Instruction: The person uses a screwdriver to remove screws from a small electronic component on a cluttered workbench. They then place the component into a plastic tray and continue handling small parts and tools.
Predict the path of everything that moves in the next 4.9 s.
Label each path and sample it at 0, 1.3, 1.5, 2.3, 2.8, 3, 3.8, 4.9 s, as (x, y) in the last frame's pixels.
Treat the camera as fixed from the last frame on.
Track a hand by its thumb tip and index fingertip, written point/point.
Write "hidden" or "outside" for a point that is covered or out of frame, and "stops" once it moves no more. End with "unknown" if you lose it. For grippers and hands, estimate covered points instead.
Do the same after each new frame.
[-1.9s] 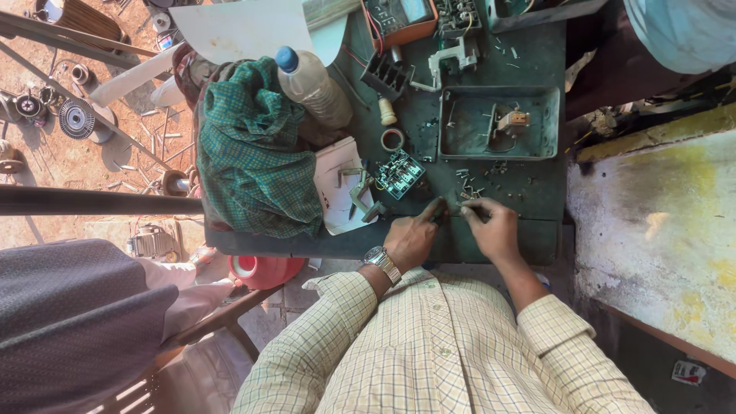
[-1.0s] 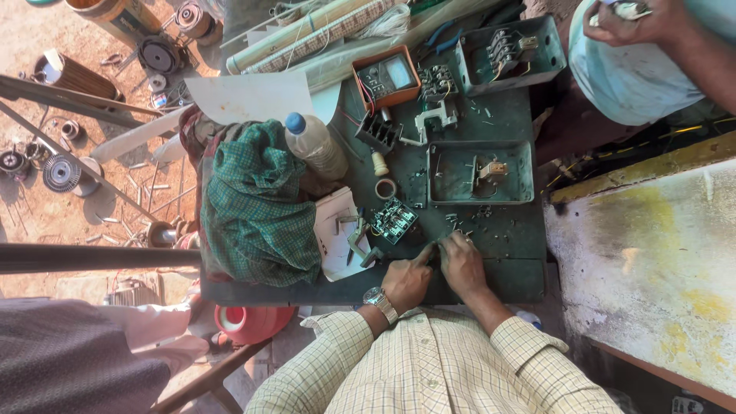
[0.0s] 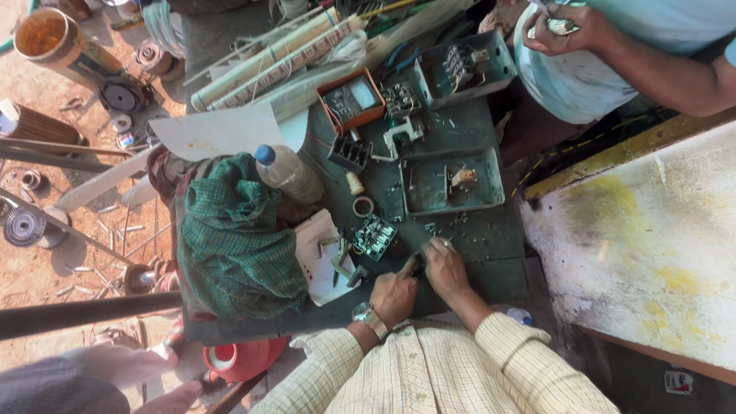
left hand: (411, 287)/(412, 287) (407, 294)/(408, 290) (407, 294)/(408, 293) (413, 285)/(415, 269) (413, 283)/(415, 262) (412, 287)/(417, 272) (408, 292)/(408, 293) (412, 290)/(415, 272)

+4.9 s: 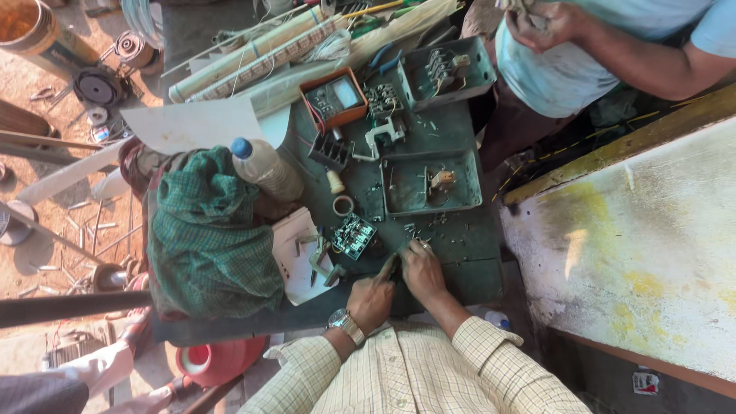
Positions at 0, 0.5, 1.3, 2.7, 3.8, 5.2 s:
small silver metal contact strip: hidden hidden hidden hidden (485, 250) (467, 206)
left hand: (393, 285)/(397, 266) (390, 289)/(393, 277) (392, 291)/(391, 293) (394, 293)/(395, 289) (400, 297)/(402, 293) (397, 297)/(401, 291)
right hand: (404, 254)/(398, 248) (403, 255)/(396, 246) (401, 254)/(396, 249) (399, 253)/(399, 246) (481, 252)/(484, 239) (474, 213)/(475, 205)

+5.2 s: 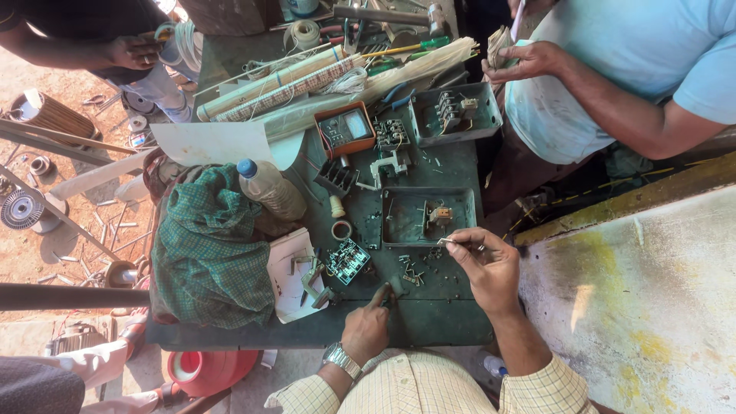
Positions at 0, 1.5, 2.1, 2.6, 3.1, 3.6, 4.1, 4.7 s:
small silver metal contact strip: (445, 240) (453, 256) (492, 214) (511, 169) (612, 134) (594, 135) (414, 99) (432, 276)
right hand: (452, 247)/(453, 240) (459, 265)/(462, 260) (500, 230)/(508, 221) (517, 192)/(526, 186) (629, 168)/(617, 192) (606, 170)/(617, 172) (421, 104)/(419, 103) (431, 272)/(431, 268)

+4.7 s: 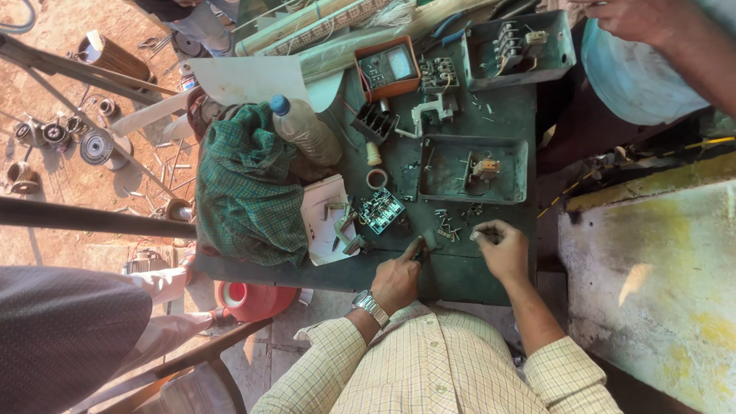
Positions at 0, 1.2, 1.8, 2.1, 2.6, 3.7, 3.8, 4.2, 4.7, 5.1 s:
small silver metal contact strip: (475, 235) (459, 266) (446, 256) (433, 250) (422, 238) (429, 224) (429, 224) (441, 228) (439, 227) (435, 223)
dark-handled flat hand tool: (421, 254) (424, 248) (425, 251) (417, 247) (412, 245) (408, 245) stops
left hand: (409, 281)/(412, 277) (413, 276)/(419, 266) (413, 278)/(417, 269) (406, 272)/(413, 264) (396, 270)/(398, 266) (393, 266)/(398, 259) (396, 263)/(400, 256) (394, 269)/(398, 264) (392, 269)/(395, 264) (392, 270)/(393, 270)
right hand: (473, 230)/(474, 226) (457, 266)/(454, 258) (449, 259)/(447, 253) (433, 252)/(433, 246) (424, 236)/(424, 233) (436, 227)/(437, 216) (435, 227)/(438, 213) (437, 233)/(444, 215) (438, 235)/(448, 219) (433, 236)/(438, 219)

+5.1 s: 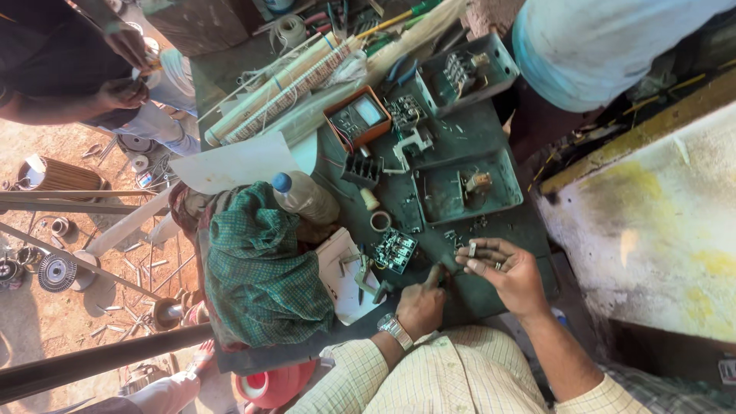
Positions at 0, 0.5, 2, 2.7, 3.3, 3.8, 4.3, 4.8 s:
small silver metal contact strip: (471, 248) (486, 246) (474, 247) stops
small metal contact strip: hidden hidden hidden (475, 251) (527, 222) (541, 222) (545, 216) (538, 222)
dark-handled flat hand tool: (442, 279) (446, 279) (450, 292) (451, 286) (457, 279) stops
left hand: (436, 305)/(437, 305) (444, 297)/(447, 288) (467, 297)/(456, 294) (468, 293)/(456, 306) (471, 292)/(461, 279) (471, 293)/(459, 307) (471, 291)/(459, 305) (474, 291)/(463, 301)
right hand: (474, 262)/(472, 244) (492, 257)/(487, 238) (480, 253)/(477, 242) (485, 257)/(478, 245) (525, 221)/(524, 215) (545, 223)/(543, 216) (548, 220)/(544, 208) (544, 223)/(541, 220)

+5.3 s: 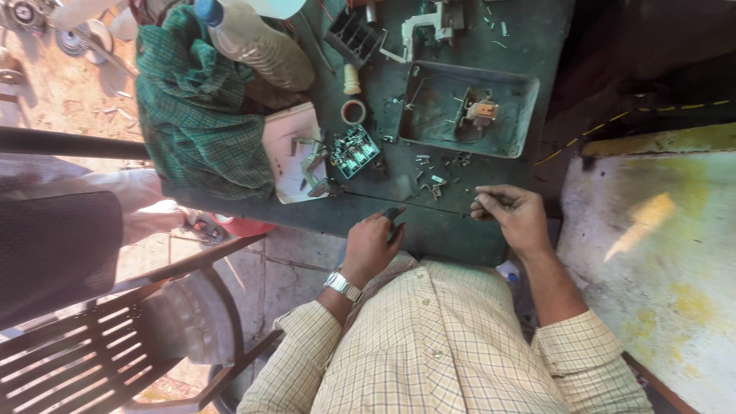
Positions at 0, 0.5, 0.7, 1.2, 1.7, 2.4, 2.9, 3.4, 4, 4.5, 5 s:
small metal contact strip: (476, 195) (429, 197) (407, 197) (411, 194) (382, 201) hidden hidden hidden (405, 190) (387, 187) hidden
dark-handled flat hand tool: (392, 214) (376, 203) (375, 198) (375, 198) (374, 208) (374, 208) (372, 208) (371, 207) (369, 202) stops
left hand: (404, 228)/(393, 229) (376, 221)/(364, 220) (370, 222)/(360, 221) (365, 211)/(363, 214) (356, 224)/(357, 225) (356, 227)/(359, 226) (356, 228)/(358, 226) (359, 227)/(358, 227) (354, 219)/(374, 201) (358, 218)/(362, 218) (357, 216)/(357, 218)
right hand: (483, 198)/(478, 191) (433, 198)/(434, 193) (408, 204)/(410, 192) (418, 202)/(418, 195) (387, 206)/(385, 197) (393, 202)/(384, 192) (387, 208)/(380, 197) (384, 209)/(378, 198) (410, 188)/(426, 183) (391, 188)/(395, 189) (383, 193)/(378, 187)

